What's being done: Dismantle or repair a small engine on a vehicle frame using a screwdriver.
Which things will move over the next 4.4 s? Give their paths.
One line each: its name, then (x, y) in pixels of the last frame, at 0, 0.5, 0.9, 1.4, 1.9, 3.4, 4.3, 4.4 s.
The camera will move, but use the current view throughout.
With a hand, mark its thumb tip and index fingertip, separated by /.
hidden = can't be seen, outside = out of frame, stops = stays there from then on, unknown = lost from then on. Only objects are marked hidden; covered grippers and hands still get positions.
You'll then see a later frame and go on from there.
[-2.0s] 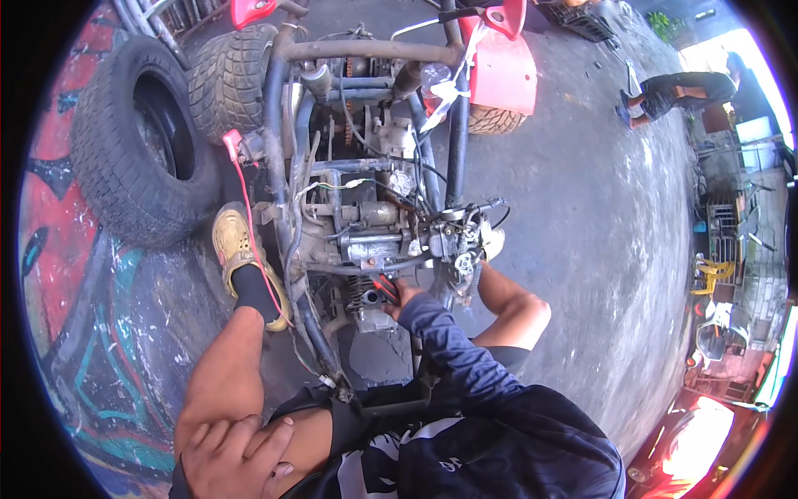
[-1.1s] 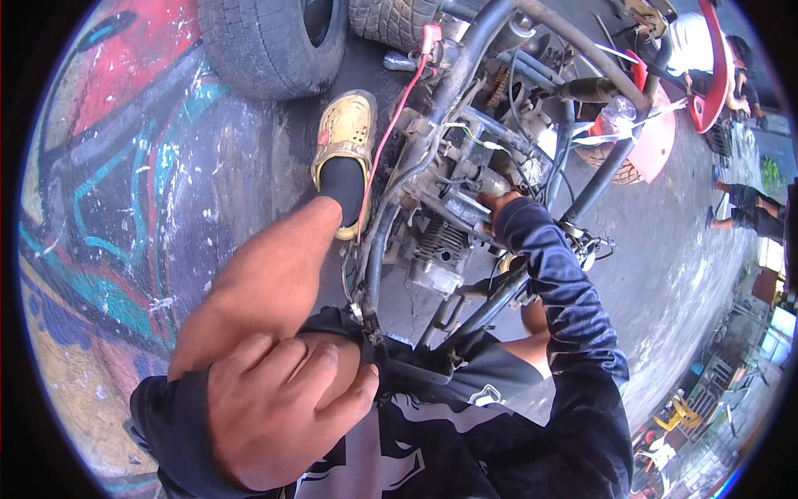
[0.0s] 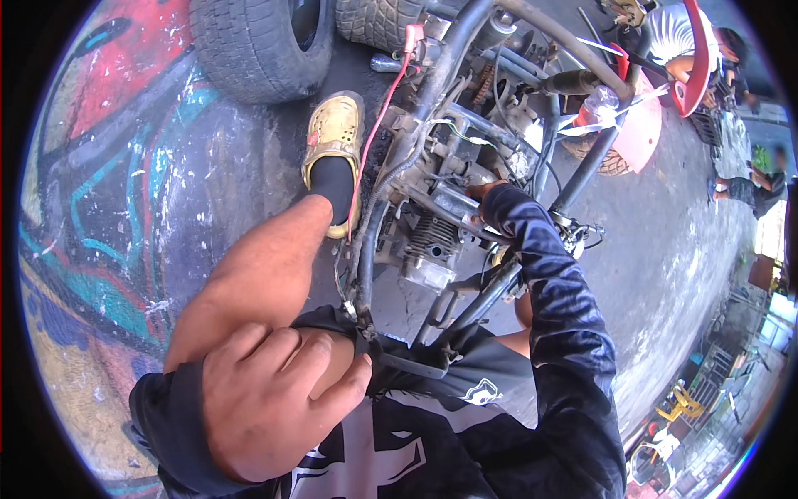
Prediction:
red and black screwdriver: hidden hidden hidden (522, 183) (453, 281) (462, 267) (458, 247) (460, 238)
left hand: (336, 389)/(363, 366) (338, 382)/(366, 362) (339, 396)/(376, 367) (332, 396)/(359, 348) (334, 390)/(366, 346) (368, 399)/(406, 349) (345, 400)/(379, 364) (344, 399)/(376, 363)
right hand: (479, 218)/(472, 195) (490, 216)/(482, 197) (484, 225)/(475, 198) (532, 201)/(522, 177) (455, 274)/(447, 265) (457, 280)/(468, 259) (441, 260)/(457, 254) (444, 248)/(458, 244)

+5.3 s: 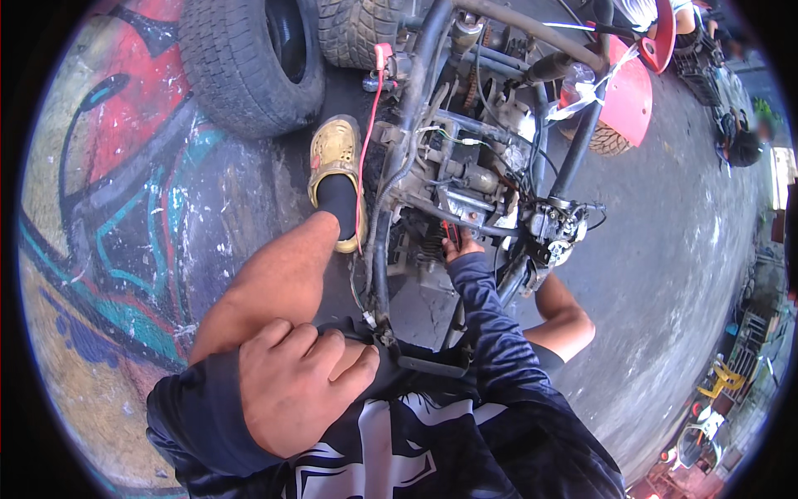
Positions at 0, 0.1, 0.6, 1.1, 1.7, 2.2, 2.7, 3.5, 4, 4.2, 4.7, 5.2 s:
red and black screwdriver: (451, 232) (454, 232) (459, 231) (447, 215) (463, 236) (446, 237) (438, 237) (439, 242) (470, 253) (463, 241) (460, 229) (454, 230)
left hand: (343, 379)/(362, 361) (343, 380)/(362, 361) (342, 389)/(367, 359) (356, 338)/(351, 307) unknown
right hand: (447, 240)/(461, 225) (448, 239)/(462, 224) (453, 240)/(469, 226) (442, 228)/(458, 210) (457, 245)/(467, 224) (444, 248)/(453, 229) (433, 249)/(445, 227) (435, 255)/(445, 236) (460, 263)/(472, 247) (461, 249)/(476, 232) (458, 238)/(466, 221) (452, 238)/(462, 222)

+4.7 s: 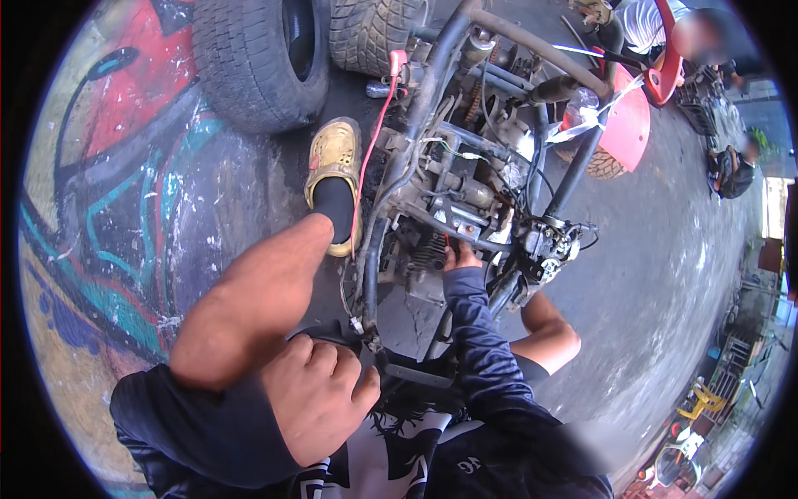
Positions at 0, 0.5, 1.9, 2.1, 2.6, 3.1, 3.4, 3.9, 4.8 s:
red and black screwdriver: (451, 241) (445, 241) (449, 230) (442, 238) (444, 225) (453, 225) (448, 225) (477, 224) (454, 239)
left hand: (354, 396)/(362, 374) (353, 394)/(362, 378) (362, 401)/(369, 383) (362, 401)/(369, 385) (366, 396)/(373, 384) (370, 403)/(380, 381) stops
right hand: (449, 249)/(457, 233) (443, 249)/(453, 234) (447, 238)/(453, 234) (438, 245)/(448, 233) (437, 236)/(449, 217) (446, 238)/(458, 226) (443, 235)/(458, 219) (461, 229)/(475, 219) (449, 240)/(459, 239)

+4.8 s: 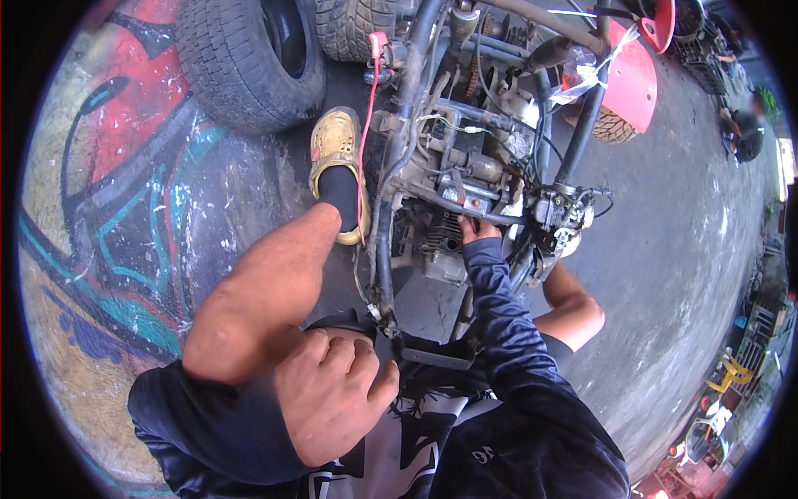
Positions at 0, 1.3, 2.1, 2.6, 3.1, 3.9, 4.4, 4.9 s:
red and black screwdriver: (468, 216) (468, 227) (483, 236) stops
right hand: (462, 217)/(472, 215) (460, 238)/(475, 225) (468, 230)/(470, 226) (475, 228)/(473, 226) (471, 228)/(468, 226) stops

